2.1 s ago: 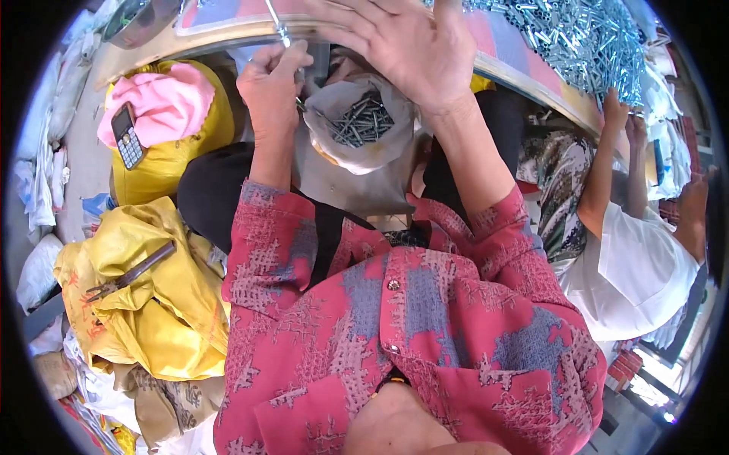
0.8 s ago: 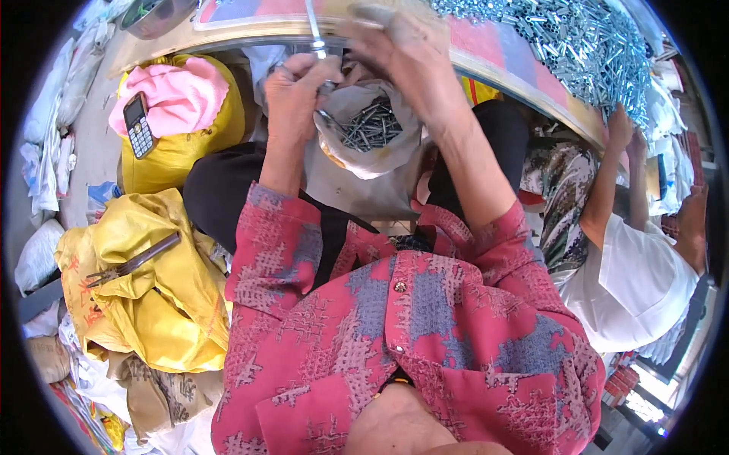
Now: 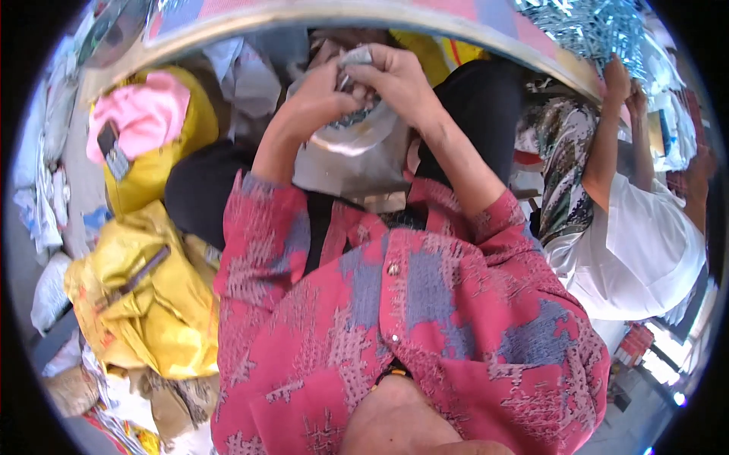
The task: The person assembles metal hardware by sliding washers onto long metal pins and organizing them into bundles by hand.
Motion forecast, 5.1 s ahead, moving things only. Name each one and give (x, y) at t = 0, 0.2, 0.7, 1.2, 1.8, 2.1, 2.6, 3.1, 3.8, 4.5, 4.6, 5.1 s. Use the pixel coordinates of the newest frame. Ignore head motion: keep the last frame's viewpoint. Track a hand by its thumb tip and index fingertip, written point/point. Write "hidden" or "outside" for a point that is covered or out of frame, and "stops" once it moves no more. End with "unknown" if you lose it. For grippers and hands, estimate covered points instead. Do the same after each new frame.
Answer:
long metal bolt: hidden (391, 61) (401, 44) (379, 34) (301, 30) (283, 28) (287, 29) (310, 31) (306, 17) (376, 17) (388, 23) (393, 17)
left hand: (363, 95)/(368, 68) (374, 86)/(379, 94) (368, 68)/(377, 88) (364, 65)/(372, 80) (310, 61)/(320, 66) (294, 52)/(306, 51) (303, 51)/(314, 52) (310, 54)/(326, 56) (325, 40)/(334, 47) (374, 44)/(378, 53) (382, 43)/(383, 52) (389, 45)/(384, 49)
right hand: (353, 70)/(345, 69) (409, 34)/(405, 36) outside outside (298, 49)/(298, 61) outside outside outside/(307, 0) outside outside outside outside

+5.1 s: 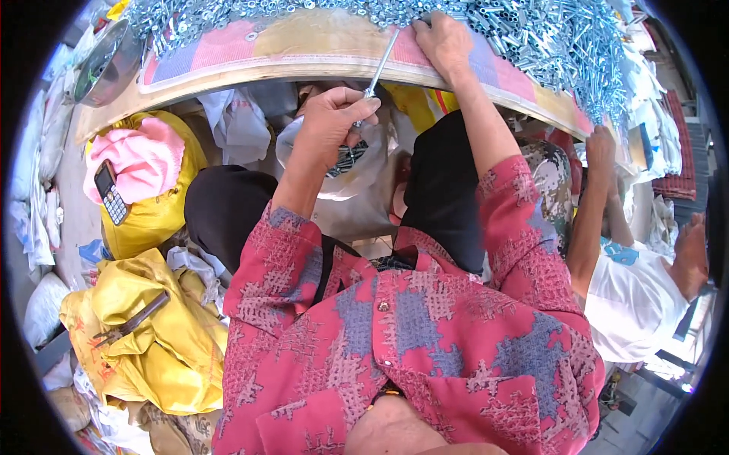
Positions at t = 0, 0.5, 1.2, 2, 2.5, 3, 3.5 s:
long metal bolt: (379, 71) (372, 80) (270, 71) (330, 77) hidden hidden hidden
left hand: (374, 101)/(370, 104) (364, 113)/(360, 113) (296, 96)/(295, 96) (318, 129)/(315, 130) (332, 155)/(323, 149) (375, 161)/(368, 150) (379, 151)/(376, 139)
right hand: (414, 22)/(427, 23) (393, 38)/(393, 43) (365, 59)/(317, 68) (318, 104)/(308, 109) (343, 131)/(347, 124) outside outside

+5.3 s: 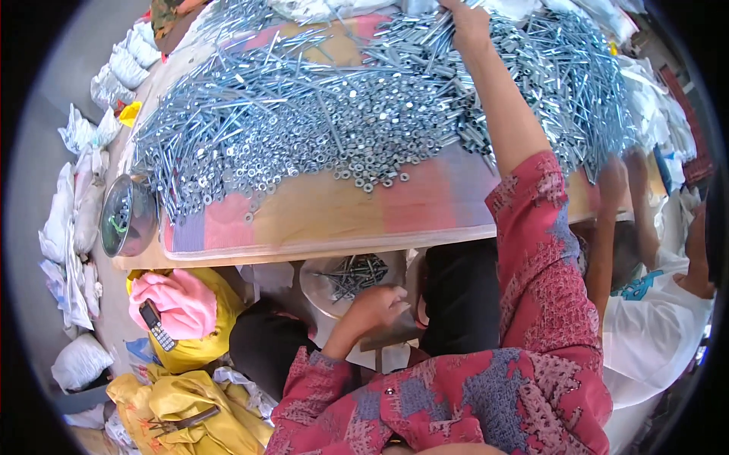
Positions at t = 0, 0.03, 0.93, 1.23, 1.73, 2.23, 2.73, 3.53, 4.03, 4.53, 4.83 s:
bundle of long metal bolts: (442, 27) (433, 31) (466, 114) (458, 134) (461, 125) (364, 310) (330, 325) (255, 296) (331, 310) (344, 309) (345, 309)
long metal bolt: hidden hidden hidden hidden hidden hidden hidden hidden (361, 270) (382, 272) (383, 277)
left hand: (404, 305)/(401, 298) (404, 305)/(403, 296) (449, 142)/(440, 138) (469, 163)/(450, 135) (475, 164)/(465, 151) (384, 314)/(400, 306) (349, 329)/(365, 315) (275, 270)/(277, 262) (356, 310)/(359, 305) (369, 314)/(369, 312) (367, 318)/(368, 315)
right hand: (449, 3)/(447, 9) (445, 3)/(443, 10) (445, 111)/(445, 106) (443, 135)/(441, 123) (453, 153)/(453, 138) (373, 262)/(365, 255) (342, 269)/(339, 263) (271, 307)/(272, 271) (358, 249)/(355, 251) (474, 146)/(490, 133) (454, 125)/(464, 96)

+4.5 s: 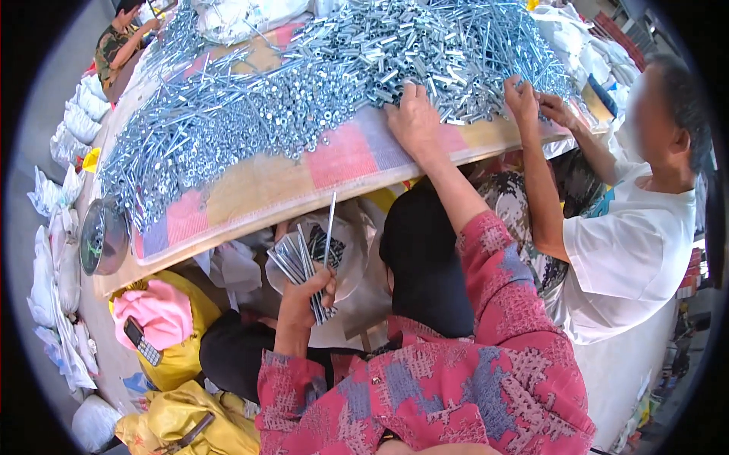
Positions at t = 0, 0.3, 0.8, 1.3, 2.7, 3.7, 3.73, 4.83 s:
bundle of long metal bolts: (302, 273) (305, 276) (300, 277) (304, 286) (290, 270) (233, 287) (238, 287) (258, 271)
long metal bolt: (329, 230) (333, 238) (332, 245) (335, 248) (316, 241) (232, 239) (238, 239) (262, 221)
left hand: (325, 272)/(327, 272) (327, 279)/(328, 279) (325, 282)/(327, 282) (328, 289)/(330, 289) (314, 269)/(314, 272) (248, 270)/(249, 266) (254, 269)/(255, 266) (273, 256)/(278, 251)
right hand: (392, 105)/(405, 90) (370, 91)/(373, 64) (407, 39)/(413, 42) (445, 124)/(442, 107) (308, 200)/(309, 198) (224, 194)/(228, 184) (230, 194)/(235, 189) (322, 127)/(320, 119)

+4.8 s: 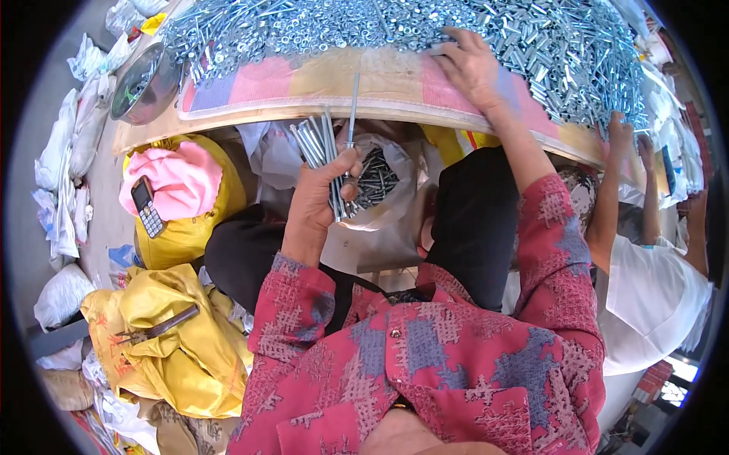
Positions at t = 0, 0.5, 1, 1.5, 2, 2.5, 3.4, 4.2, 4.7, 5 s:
bundle of long metal bolts: (325, 162) (313, 163) (299, 164) (317, 161) (341, 161) (360, 150) (346, 160) (303, 144) (281, 150) (278, 156)
long metal bolt: (353, 111) (336, 113) (321, 115) (347, 111) (378, 114) (406, 114) (391, 115) (330, 102) (302, 115) (296, 118)
left hand: (351, 151)/(355, 149) (335, 155)/(339, 154) (326, 156)/(327, 154) (347, 154)/(342, 149) (373, 155)/(370, 153) (396, 153)/(391, 147) (380, 166)/(376, 157) (339, 134)/(334, 131) (321, 133)/(320, 131) (313, 139)/(315, 135)
right hand: (442, 56)/(442, 48) (342, 46)/(337, 36) (409, 48)/(407, 39) (365, 60)/(374, 63) (392, 87)/(392, 89) (495, 73)/(502, 69) (415, 71)/(414, 80) (410, 94)/(356, 101) (366, 137)/(354, 149) (343, 159)/(326, 150)

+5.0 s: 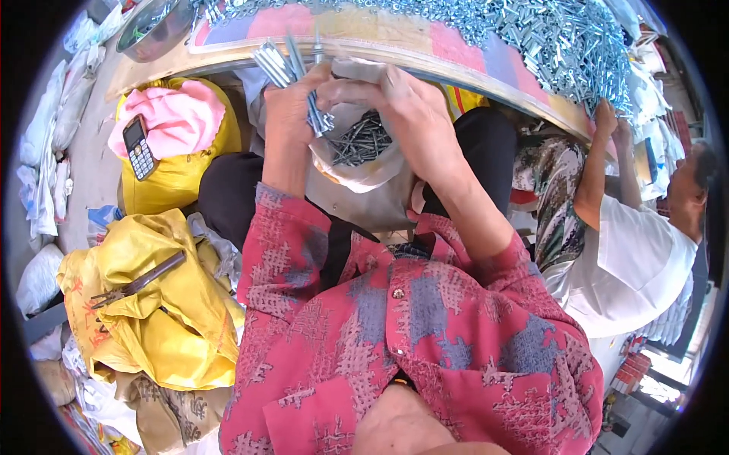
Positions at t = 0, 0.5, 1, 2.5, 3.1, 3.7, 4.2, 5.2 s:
bundle of long metal bolts: (295, 84) (325, 98) (367, 107) (379, 113) (326, 105) (299, 97) (333, 101) (349, 97)
long metal bolt: (319, 50) (388, 64) hidden hidden hidden hidden hidden hidden
long metal bolt: hidden hidden hidden (433, 88) (375, 62) (326, 43) (366, 53) (387, 53)
short metal sleeve: hidden hidden hidden (469, 62) (359, 78) hidden hidden hidden
left hand: (334, 70)/(334, 69) (356, 101)/(352, 100) (398, 115)/(399, 117) (410, 119)/(406, 123) (345, 87)/(353, 86) (329, 80)/(332, 77) (363, 91)/(364, 90) (381, 91)/(375, 90)
right hand: (381, 67)/(356, 70) (362, 92)/(356, 89) (393, 86)/(389, 94) (479, 50)/(474, 59) (354, 85)/(352, 92) (321, 12)/(324, 6) (382, 23)/(375, 25) (405, 15)/(403, 22)

